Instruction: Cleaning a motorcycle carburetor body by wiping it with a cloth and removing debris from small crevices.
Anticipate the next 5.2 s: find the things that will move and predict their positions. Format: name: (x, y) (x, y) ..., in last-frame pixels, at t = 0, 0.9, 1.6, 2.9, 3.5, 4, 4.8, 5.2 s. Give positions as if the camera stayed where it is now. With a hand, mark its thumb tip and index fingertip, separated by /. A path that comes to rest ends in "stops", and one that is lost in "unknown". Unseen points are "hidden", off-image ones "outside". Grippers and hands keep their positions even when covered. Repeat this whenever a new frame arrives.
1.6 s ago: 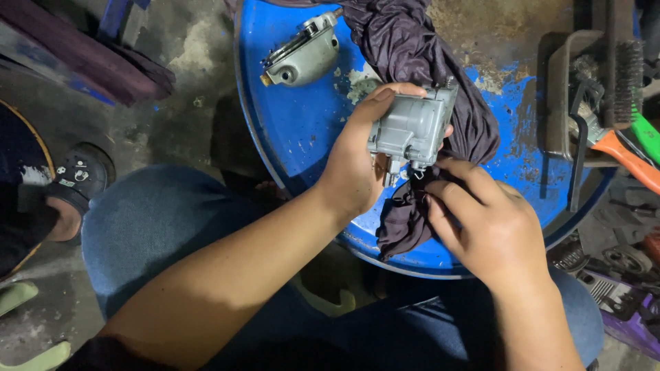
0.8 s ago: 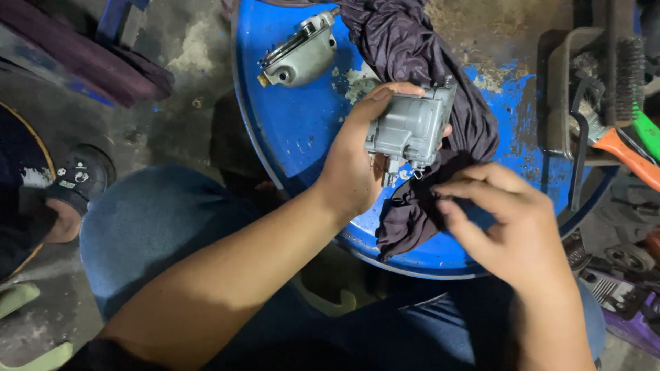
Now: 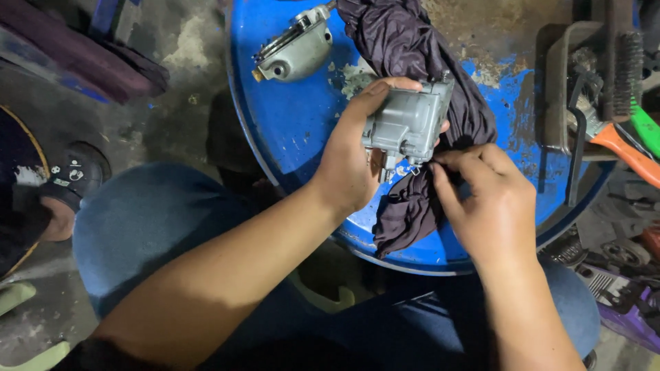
right hand: (438, 166)/(439, 158) (462, 165)/(460, 163) (444, 172)/(462, 161) (476, 166)/(477, 147) (486, 163)/(481, 145) (474, 152)/(478, 146) (460, 157)/(462, 156) (468, 157)/(465, 158)

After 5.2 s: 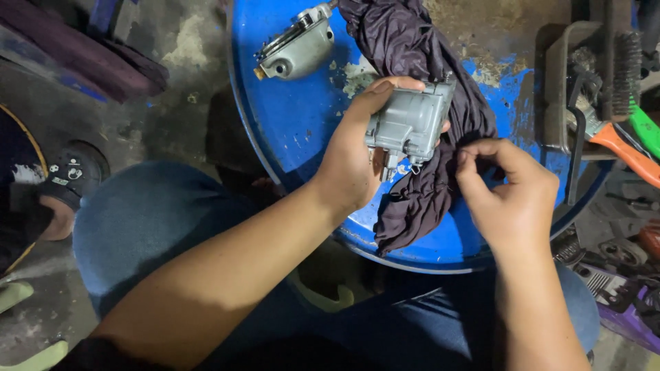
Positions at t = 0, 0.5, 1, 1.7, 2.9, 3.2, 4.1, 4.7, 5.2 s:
gray metal carburetor body: (409, 122) (408, 122) (410, 120) (413, 123) (422, 132) stops
left hand: (387, 84)/(423, 89) (387, 87)/(420, 90) (386, 87)/(423, 88) (394, 88)/(426, 91) (405, 96)/(439, 101) (407, 97)/(439, 102) stops
right hand: (469, 156)/(466, 157) (521, 144)/(520, 150) (475, 171)/(475, 163) (448, 190)/(448, 185) (411, 198)/(412, 195) (414, 194)/(413, 192) (418, 193)/(417, 194) (412, 202)/(411, 203) (412, 199)/(412, 199)

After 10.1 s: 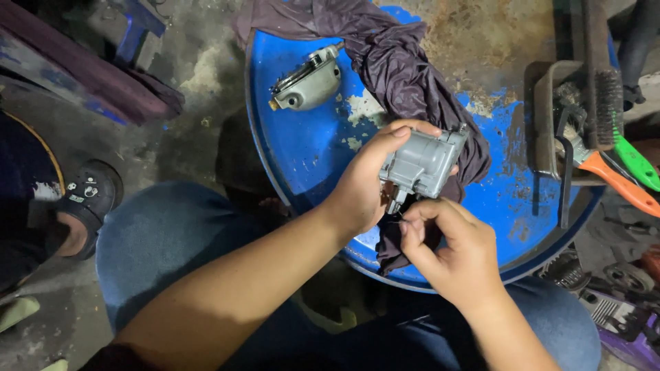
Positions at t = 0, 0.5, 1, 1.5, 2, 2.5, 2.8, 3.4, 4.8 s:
left hand: (408, 132)/(436, 136) (408, 130)/(437, 136) (405, 126)/(437, 135) (404, 125)/(438, 136) (402, 125)/(435, 136) (404, 127)/(438, 137) (400, 124)/(433, 133) stops
right hand: (408, 223)/(410, 223) (414, 223)/(415, 223) (413, 219)/(415, 218) (411, 219)/(414, 220) (409, 225)/(408, 226) (410, 223)/(412, 226) (415, 222)/(418, 223) (419, 220)/(418, 221) (419, 217)/(422, 217)

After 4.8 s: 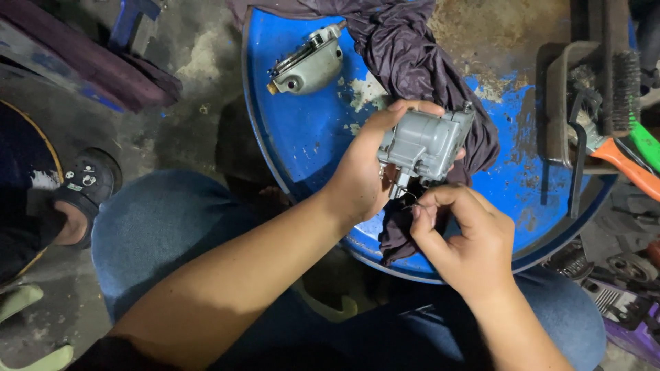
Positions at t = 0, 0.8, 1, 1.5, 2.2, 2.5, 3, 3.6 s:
right hand: (424, 206)/(427, 207) (416, 207)/(419, 209) (415, 207)/(418, 209) (417, 213)/(419, 215) (498, 181)/(508, 166) (404, 235)/(407, 226) (429, 209)/(442, 209) (401, 216)/(403, 210)

